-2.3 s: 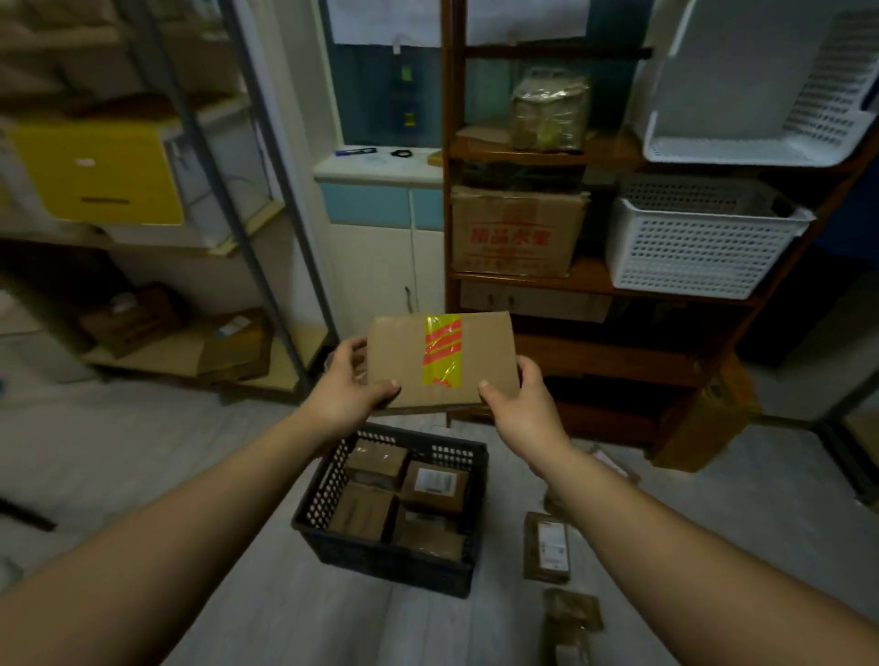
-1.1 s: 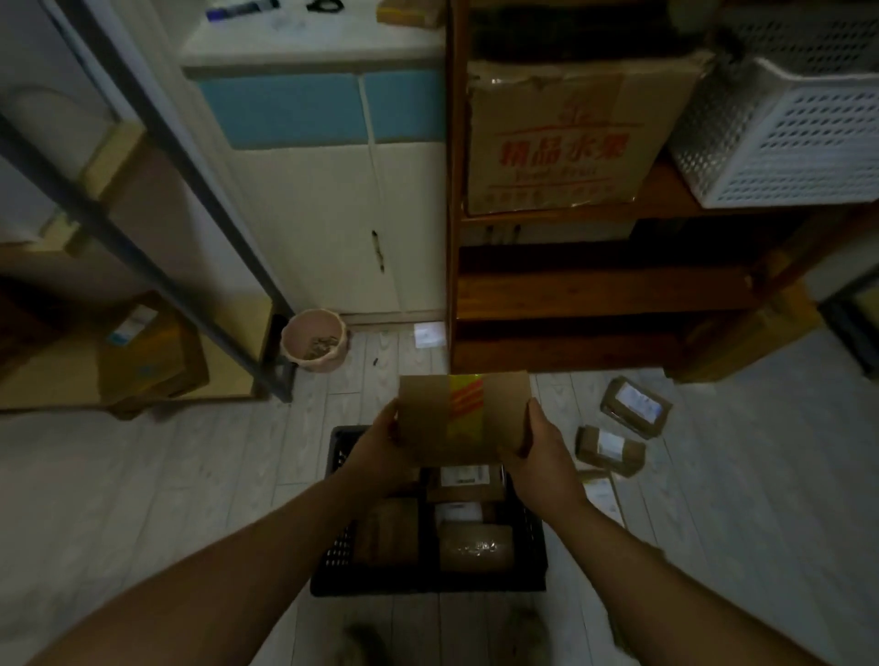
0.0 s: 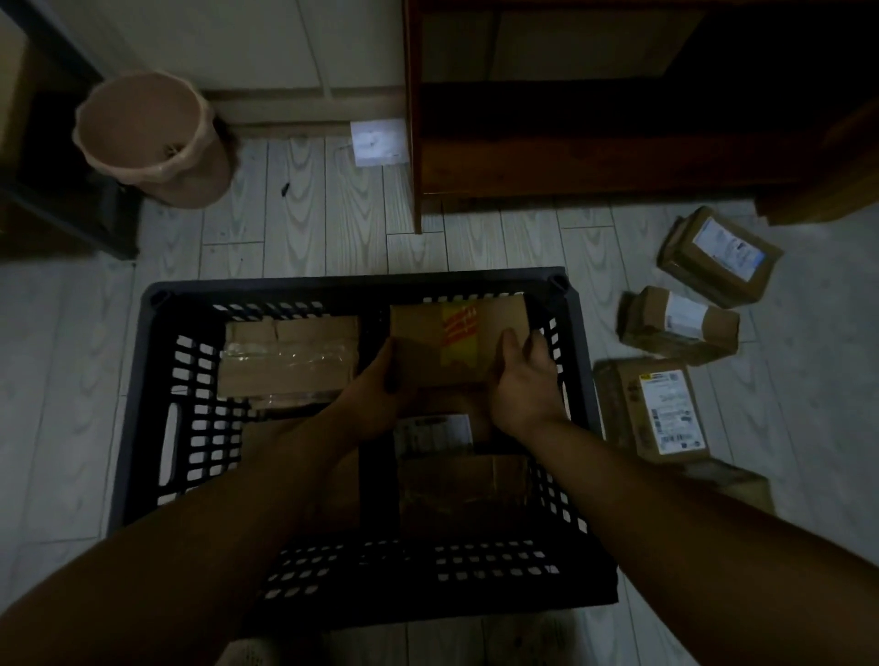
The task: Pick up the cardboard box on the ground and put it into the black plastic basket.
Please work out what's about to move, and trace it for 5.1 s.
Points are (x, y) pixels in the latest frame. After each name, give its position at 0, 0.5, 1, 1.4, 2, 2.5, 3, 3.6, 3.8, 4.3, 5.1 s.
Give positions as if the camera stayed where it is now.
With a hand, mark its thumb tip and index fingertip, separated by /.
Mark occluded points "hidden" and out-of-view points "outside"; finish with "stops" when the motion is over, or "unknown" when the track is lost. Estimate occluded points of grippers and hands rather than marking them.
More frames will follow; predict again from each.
cardboard box with large label and handwriting: (657, 409) (657, 409) (657, 409) (657, 409) (657, 409) (657, 409) (657, 409) (664, 402) (738, 379) hidden hidden
left hand: (418, 390)/(395, 333) (301, 502)/(255, 306) unknown
right hand: (486, 379)/(507, 325) (662, 439)/(666, 357) unknown

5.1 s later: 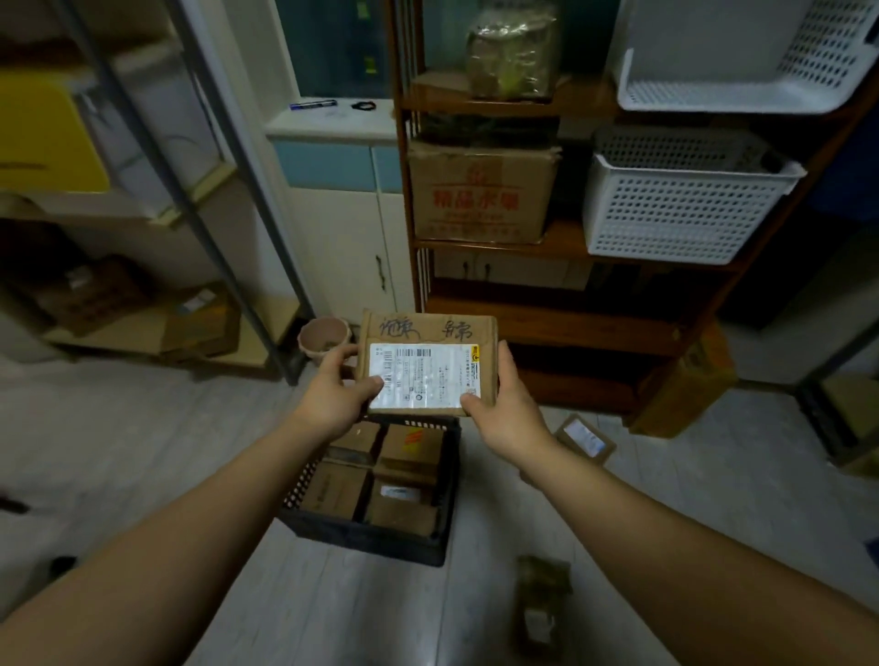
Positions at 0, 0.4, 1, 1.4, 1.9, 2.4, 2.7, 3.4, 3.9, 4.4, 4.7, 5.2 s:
cardboard box with large label and handwriting: (427, 364) (368, 395) (387, 449) (403, 487) (419, 502) (409, 495) stops
left hand: (378, 377)/(363, 344) (303, 406)/(306, 364) (346, 451)/(354, 427) (369, 493)/(374, 474) (385, 509)/(391, 487) (371, 483)/(376, 457) (340, 472)/(344, 444) (353, 468)/(363, 403) (592, 509)/(568, 428) (636, 443)/(609, 385) (614, 460)/(586, 418) (550, 544)/(525, 519)
right hand: (463, 391)/(497, 334) (373, 422)/(406, 366) (391, 458)/(408, 428) (403, 494)/(415, 469) (416, 515)/(433, 489) (405, 492)/(419, 480) (407, 487)/(433, 474) (474, 511)/(515, 485) (742, 564)/(781, 511) (773, 495)/(800, 454) (734, 501)/(759, 476) (638, 545)/(642, 528)

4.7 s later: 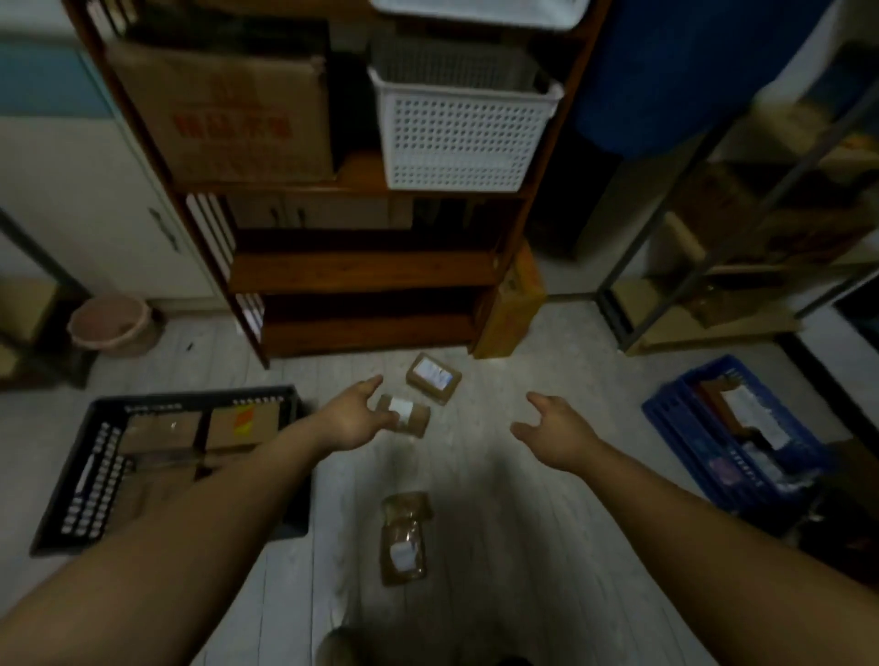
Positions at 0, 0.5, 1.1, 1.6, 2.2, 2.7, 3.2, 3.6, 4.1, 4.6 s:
small box wrapped in yellowish tape: (407, 507) (407, 507) (406, 510) (405, 481) (390, 386) (314, 328) outside outside outside outside
left hand: (399, 411)/(377, 371) (385, 492)/(362, 474) (394, 488)/(396, 508) (395, 479)/(393, 474) (361, 404)/(346, 362) (275, 359)/(248, 339) outside outside outside outside
right hand: (507, 421)/(531, 390) (465, 467)/(471, 449) (416, 485)/(418, 500) (416, 471)/(414, 465) (416, 394)/(422, 360) (348, 316)/(369, 289) outside outside outside outside

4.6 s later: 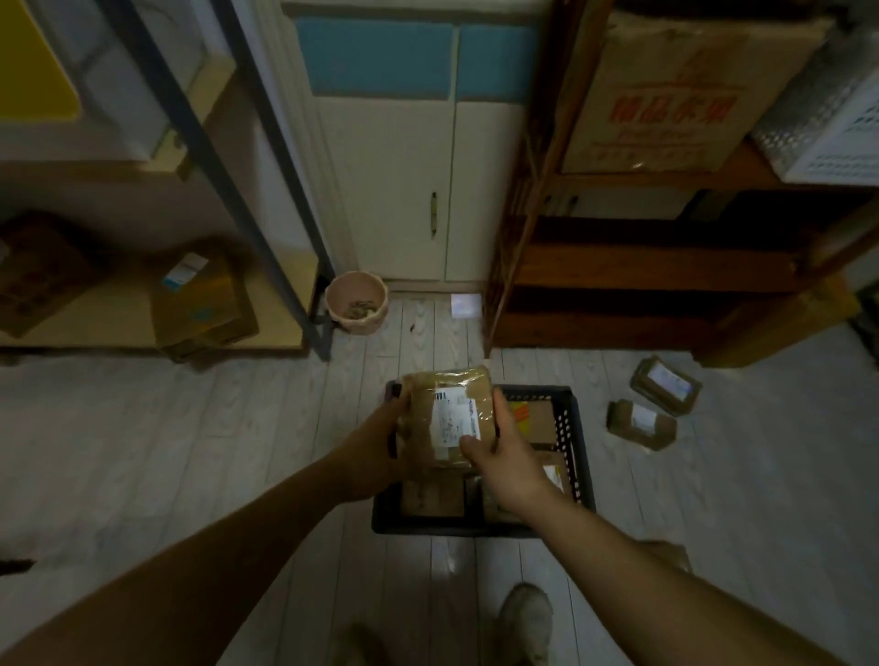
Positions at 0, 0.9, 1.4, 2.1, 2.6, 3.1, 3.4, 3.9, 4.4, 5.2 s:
small box wrapped in yellowish tape: (448, 419) (429, 467) stops
clear-taped cardboard box with torn label: (668, 555) (668, 555) (668, 555) (668, 555) (668, 555) (668, 555) (668, 555) (668, 555) (670, 577) (757, 551)
left hand: (444, 464)/(446, 389) (422, 494)/(422, 463) (424, 502)/(417, 483) (641, 599)/(604, 506) outside outside outside/(876, 547) (774, 597)/(718, 566) (678, 576)/(663, 563) (779, 564)/(738, 530)
right hand: (463, 439)/(484, 380) (434, 478)/(447, 452) (454, 495)/(458, 475) (744, 615)/(760, 556) outside outside outside (845, 579)/(833, 557) (689, 579)/(679, 563) (800, 546)/(788, 521)

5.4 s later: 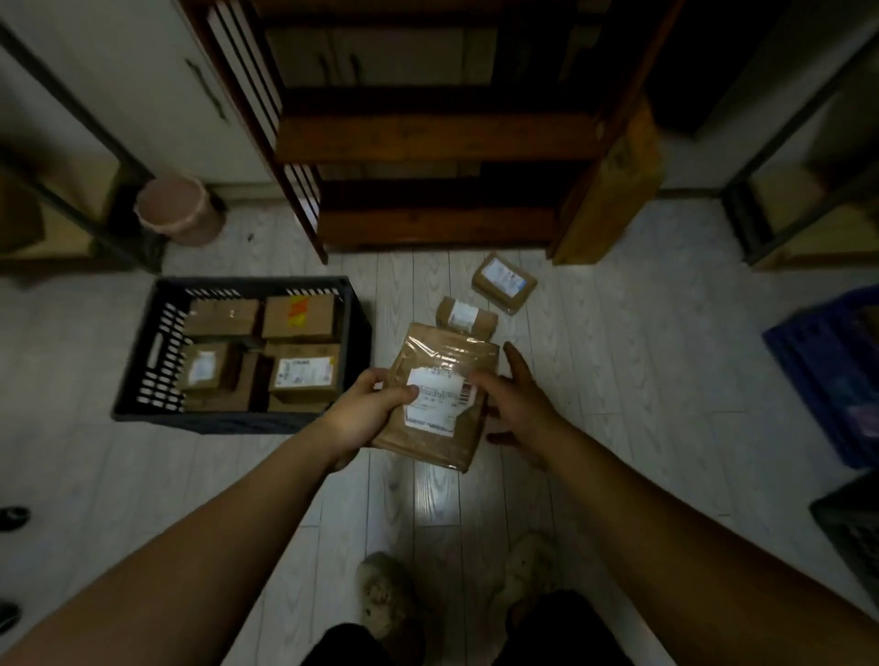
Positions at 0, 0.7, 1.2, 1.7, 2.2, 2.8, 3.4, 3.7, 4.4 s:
clear-taped cardboard box with torn label: (437, 397) (26, 180) outside outside outside (193, 338) (244, 365) stops
left hand: (416, 391)/(400, 379) outside outside outside outside (140, 339)/(157, 331) (203, 388)/(210, 355) (192, 392)/(201, 360) outside/(2, 285)
right hand: (464, 369)/(490, 340) (0, 172)/(104, 106) outside outside outside (187, 368)/(197, 317) (243, 390)/(248, 352) (248, 399)/(255, 360) (103, 328)/(152, 293)

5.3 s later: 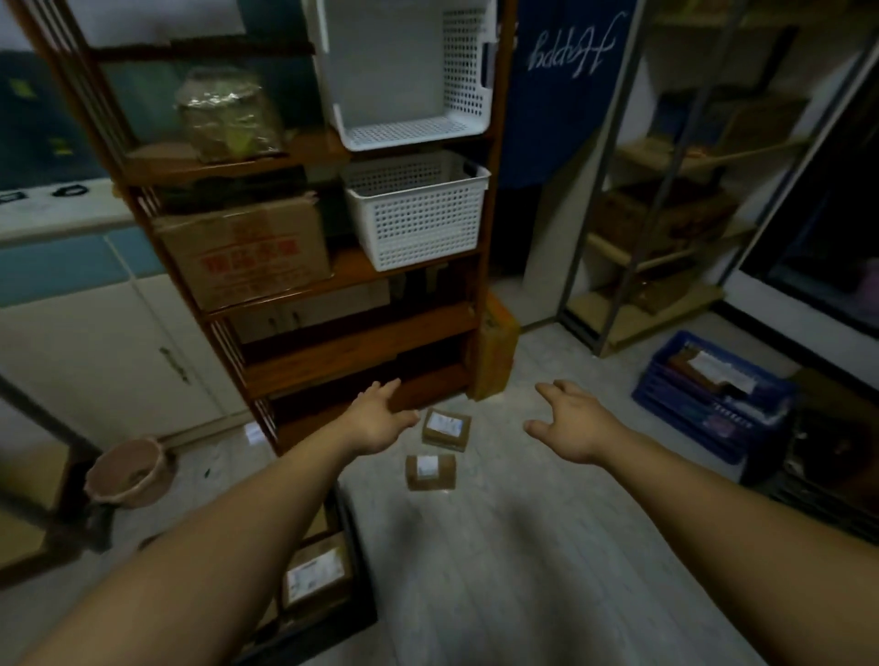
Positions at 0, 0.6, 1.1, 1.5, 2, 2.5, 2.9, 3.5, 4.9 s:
oblong cardboard box with white label: (430, 471) (430, 471) (430, 471) (430, 471) (431, 465) (435, 393) (440, 332) (353, 338) (28, 506)
left hand: (419, 408)/(398, 374) (440, 361)/(418, 348) (422, 395)/(398, 389) (421, 458)/(399, 455) (420, 464)/(410, 465) (419, 393)/(404, 390) (401, 328)/(400, 328) (306, 353)/(285, 338) outside
right hand: (519, 418)/(540, 378) (534, 366)/(549, 345) (491, 384)/(496, 372) (458, 448)/(459, 443) (443, 462)/(449, 454) (454, 383)/(458, 370) (466, 311)/(468, 307) (387, 325)/(385, 296) (41, 559)/(53, 475)

